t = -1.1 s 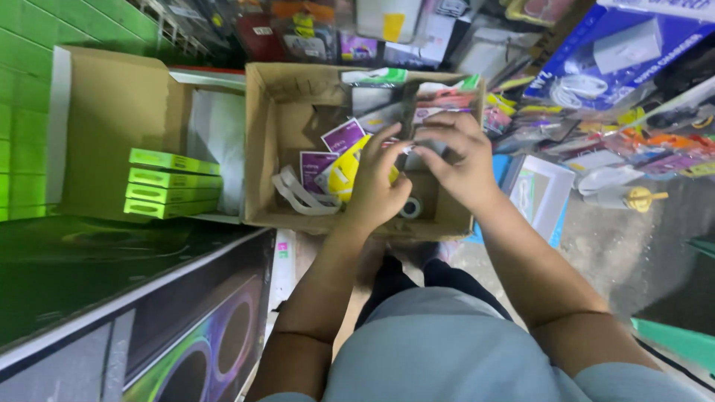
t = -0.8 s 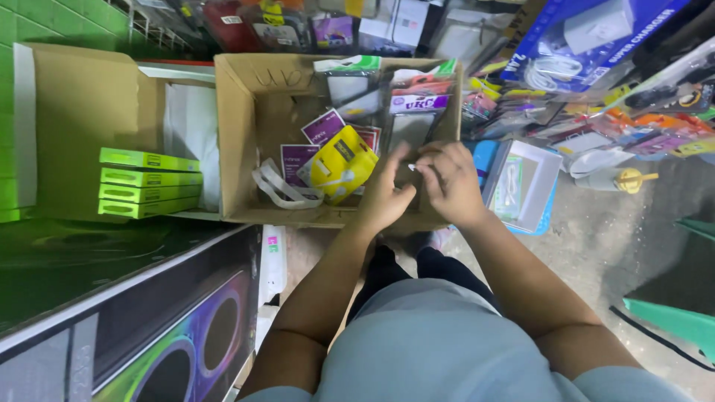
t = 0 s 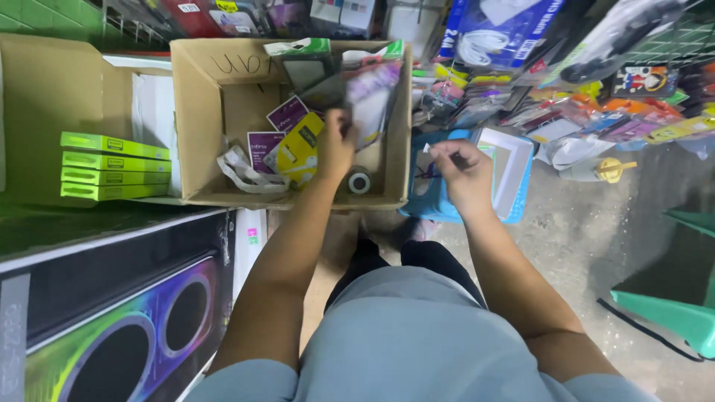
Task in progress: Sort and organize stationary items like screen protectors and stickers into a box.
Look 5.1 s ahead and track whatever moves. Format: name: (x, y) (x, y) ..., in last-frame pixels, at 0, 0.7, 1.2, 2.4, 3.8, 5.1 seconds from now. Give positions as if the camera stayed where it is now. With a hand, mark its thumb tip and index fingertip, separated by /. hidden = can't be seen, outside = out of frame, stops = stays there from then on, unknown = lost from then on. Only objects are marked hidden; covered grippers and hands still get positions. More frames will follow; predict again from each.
UKC phone case package with purple header: (370, 104) (506, 112) (563, 114) (597, 107) (360, 63) outside
small white sticker: (427, 147) (486, 121) (544, 118) (551, 101) hidden hidden
left hand: (358, 124)/(345, 115) (489, 139)/(478, 124) (542, 126)/(530, 120) (556, 135)/(573, 113) (365, 94)/(334, 64) (275, 32)/outside
right hand: (436, 153)/(435, 151) (505, 159)/(489, 119) (545, 140)/(560, 106) (559, 106)/(570, 107) (378, 119)/(384, 106) (328, 21)/outside

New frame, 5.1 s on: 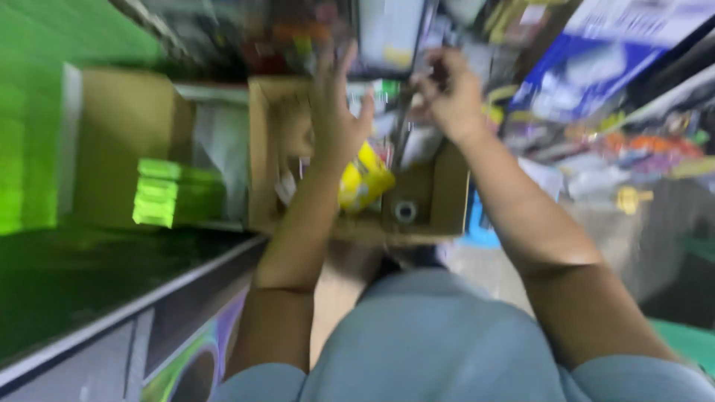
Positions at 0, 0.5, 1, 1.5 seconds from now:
white sticker backing strip: (286, 188) (326, 206) (306, 187) (410, 186)
left hand: (370, 90)/(352, 48) (337, 190)/(345, 183) (346, 188)/(349, 181) (404, 192)/(406, 189)
right hand: (416, 80)/(427, 59) (428, 194)/(425, 186) (425, 215)/(417, 205) (430, 194)/(430, 175)

